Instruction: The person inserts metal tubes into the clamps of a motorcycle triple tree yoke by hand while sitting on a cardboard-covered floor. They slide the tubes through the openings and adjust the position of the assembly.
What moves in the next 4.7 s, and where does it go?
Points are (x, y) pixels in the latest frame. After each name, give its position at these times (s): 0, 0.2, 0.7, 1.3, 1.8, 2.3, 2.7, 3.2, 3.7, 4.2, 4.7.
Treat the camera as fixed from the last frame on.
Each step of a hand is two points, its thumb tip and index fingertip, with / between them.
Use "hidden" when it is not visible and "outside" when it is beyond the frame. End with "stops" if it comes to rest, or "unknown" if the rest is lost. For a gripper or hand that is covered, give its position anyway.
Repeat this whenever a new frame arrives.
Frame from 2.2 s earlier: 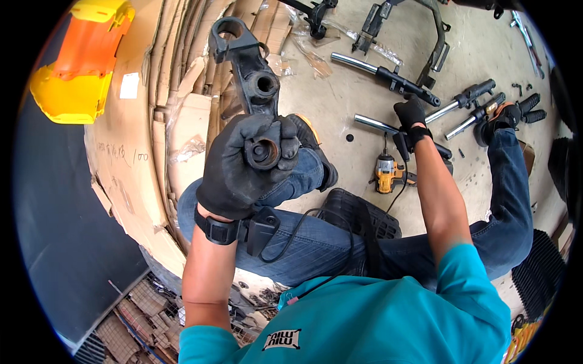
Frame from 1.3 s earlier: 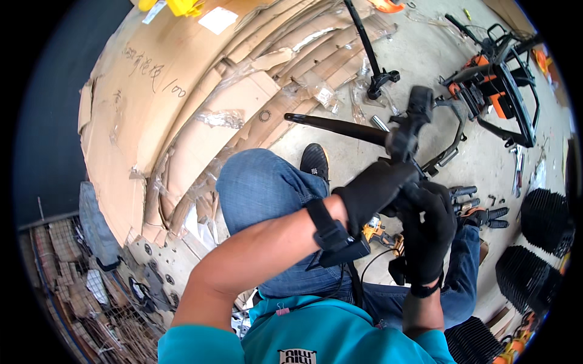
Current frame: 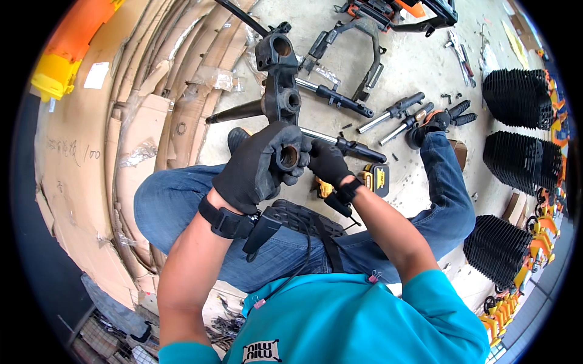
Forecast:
black triple tree yoke with steering stem: (281, 103) (285, 110) (315, 114) (362, 120) (357, 135) (341, 143) (271, 85) (237, 67) (240, 54) (284, 67) (257, 68)
chrome and black fork tube: (346, 146) (346, 146) (346, 146) (346, 146) (346, 146) (346, 146) (346, 146) (341, 141) (386, 140) (372, 175) (377, 166)
left hand: (292, 127)/(304, 142) (295, 137)/(305, 151) (317, 153)/(322, 166) (313, 158)/(322, 153) (302, 159)/(284, 137) (326, 95)/(344, 95) (220, 45)/(250, 44) (185, 39)/(219, 43) (199, 30)/(241, 32) (237, 39)/(263, 40) (223, 37)/(245, 43)
right hand: (309, 157)/(311, 154) (307, 156)/(305, 150) (297, 116)/(301, 124) (357, 112)/(356, 117) (360, 136)/(354, 139) (332, 151)/(339, 118) (337, 128)/(343, 122) (329, 143)/(328, 138) (341, 149)/(347, 130) (327, 172)/(332, 159) (333, 160)/(343, 145)

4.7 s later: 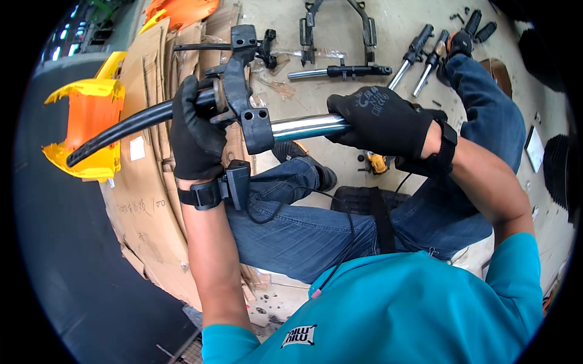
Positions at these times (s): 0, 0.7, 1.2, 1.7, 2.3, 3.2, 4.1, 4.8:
black triple tree yoke with steering stem: (234, 91) (229, 103) (216, 104) (219, 97) (229, 97) (250, 93) (251, 80) (214, 144)
chrome and black fork tube: (364, 123) (369, 127) (372, 124) (369, 132) (364, 144) (345, 144) (210, 214) (152, 250)
left hand: (191, 88)/(215, 78) (193, 101)/(215, 76) (212, 111)/(211, 83) (219, 102)/(222, 77) (230, 108)/(237, 87) (246, 101)/(255, 90) (163, 92)/(170, 59) (151, 90)/(167, 107)
right hand: (337, 135)/(341, 117) (337, 143)/(339, 127) (339, 141)/(336, 124) (343, 145)/(336, 129) (338, 156)/(330, 140) (330, 151)/(327, 137) (327, 165)/(332, 151) (318, 167)/(300, 144)

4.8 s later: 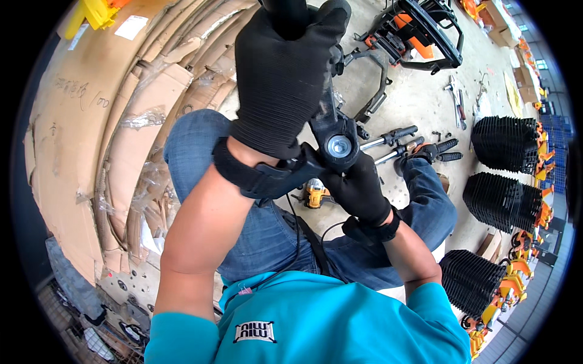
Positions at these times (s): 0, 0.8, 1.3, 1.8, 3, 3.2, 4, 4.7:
black triple tree yoke with steering stem: (325, 96) (312, 142) (321, 135) (335, 142) (311, 118) (310, 115) (342, 143) (320, 136)
chrome and black fork tube: (341, 150) (345, 181) (346, 170) (332, 185) (312, 156) (319, 143) (338, 193) (326, 173)
left hand: (346, 7)/(331, 29) (314, 43)/(331, 54) (334, 32)/(336, 58) (348, 24)/(331, 51) (323, 12)/(319, 38) (323, 14)/(319, 43) outside/(317, 42) (336, 31)/(322, 57)
right hand: (321, 173)/(320, 147) (318, 204)/(312, 193) (317, 183)/(319, 167) (315, 227)/(305, 219) (300, 158)/(301, 135) (303, 142)/(307, 123) (317, 226)/(307, 203) (307, 202)/(297, 186)

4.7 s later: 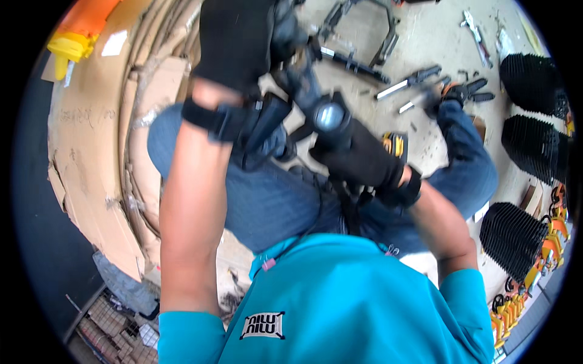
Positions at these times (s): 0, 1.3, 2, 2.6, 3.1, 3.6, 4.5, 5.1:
black triple tree yoke with steering stem: (299, 77) (298, 19) (301, 23) (303, 24) (298, 25) (287, 21) (294, 25) (268, 8)
chrome and black fork tube: (329, 120) (312, 67) (311, 65) (300, 75) (296, 76) (317, 68) (296, 84) (358, 118)
left hand: outside outside (286, 2)/outside (301, 3)/outside (299, 9)/(300, 3) (276, 3)/outside (299, 13)/(298, 19) outside
right hand: (313, 156)/(300, 140) (291, 72)/(296, 63) (290, 65)/(301, 61) (298, 83)/(300, 70) (294, 86)/(296, 70) (347, 92)/(348, 84) (301, 100)/(300, 86) (389, 149)/(369, 121)

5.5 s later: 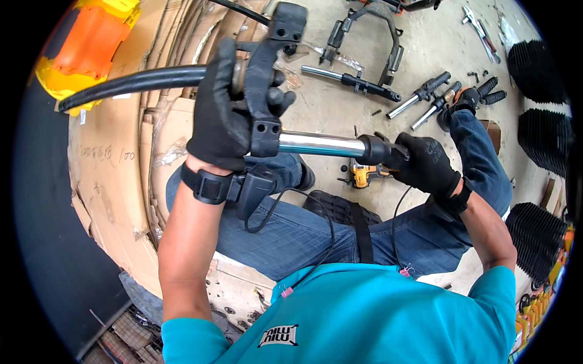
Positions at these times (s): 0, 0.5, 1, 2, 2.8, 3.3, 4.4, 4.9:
black triple tree yoke with steering stem: (259, 80) (203, 70) (182, 78) (205, 76) (282, 56) (279, 61) (240, 78) (256, 98)
chrome and black fork tube: (372, 150) (351, 116) (364, 105) (350, 144) (378, 129) (315, 120) (301, 97) (341, 152)
chrome and black fork tube: (352, 81) (352, 81) (352, 81) (352, 81) (352, 81) (352, 81) (351, 91) (378, 89)
left hand: (218, 49)/(267, 55) (160, 50)/(220, 42) (161, 62)/(206, 54) (168, 55)/(228, 47) (238, 15)/(292, 41) (266, 30)/(288, 42) (206, 61)/(242, 77) (204, 71)/(258, 80)
right hand: (395, 172)/(396, 154) (425, 125)/(424, 90) (478, 87)/(434, 86) (420, 141)/(405, 145) (394, 120)/(391, 126) (377, 101)/(378, 99) (346, 94)/(341, 86) (368, 96)/(370, 89)

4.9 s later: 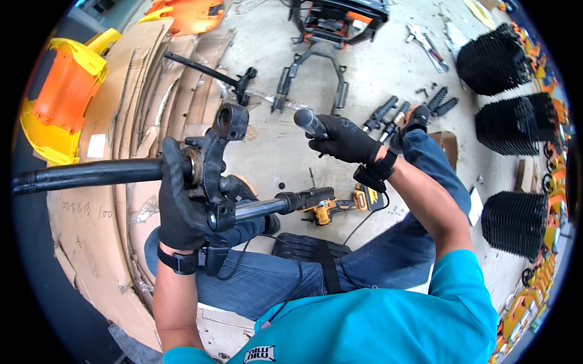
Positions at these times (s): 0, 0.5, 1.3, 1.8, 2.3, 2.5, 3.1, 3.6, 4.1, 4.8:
black triple tree yoke with steering stem: (210, 166) (224, 175) (232, 171) (215, 172) (221, 172) (225, 171) (249, 177) (259, 178) (254, 153) (232, 138)
chrome and black fork tube: (287, 203) (304, 221) (304, 218) (320, 221) (319, 223) (320, 222) (320, 217) (305, 219) (268, 192) (270, 165)
chrome and black fork tube: (323, 132) (350, 142) (358, 127) (327, 160) (323, 162) (327, 158) (339, 159) (329, 153) (283, 129) (234, 118)
left hand: (164, 146)/(210, 148) (177, 147)/(227, 154) (190, 151)/(229, 155) (167, 144)/(226, 141) (176, 143)/(239, 141) (179, 142)/(239, 142) (217, 155)/(252, 160) (241, 164)/(258, 154) (257, 139)/(258, 143) (227, 120)/(232, 124)
right hand: (313, 142)/(315, 135) (339, 142)/(335, 138) (338, 121)/(342, 126) (304, 166)/(311, 157) (305, 166)/(313, 154) (312, 161)/(318, 148) (317, 163)/(322, 152) (310, 163)/(315, 153) (265, 137)/(267, 129) (231, 132)/(231, 120)

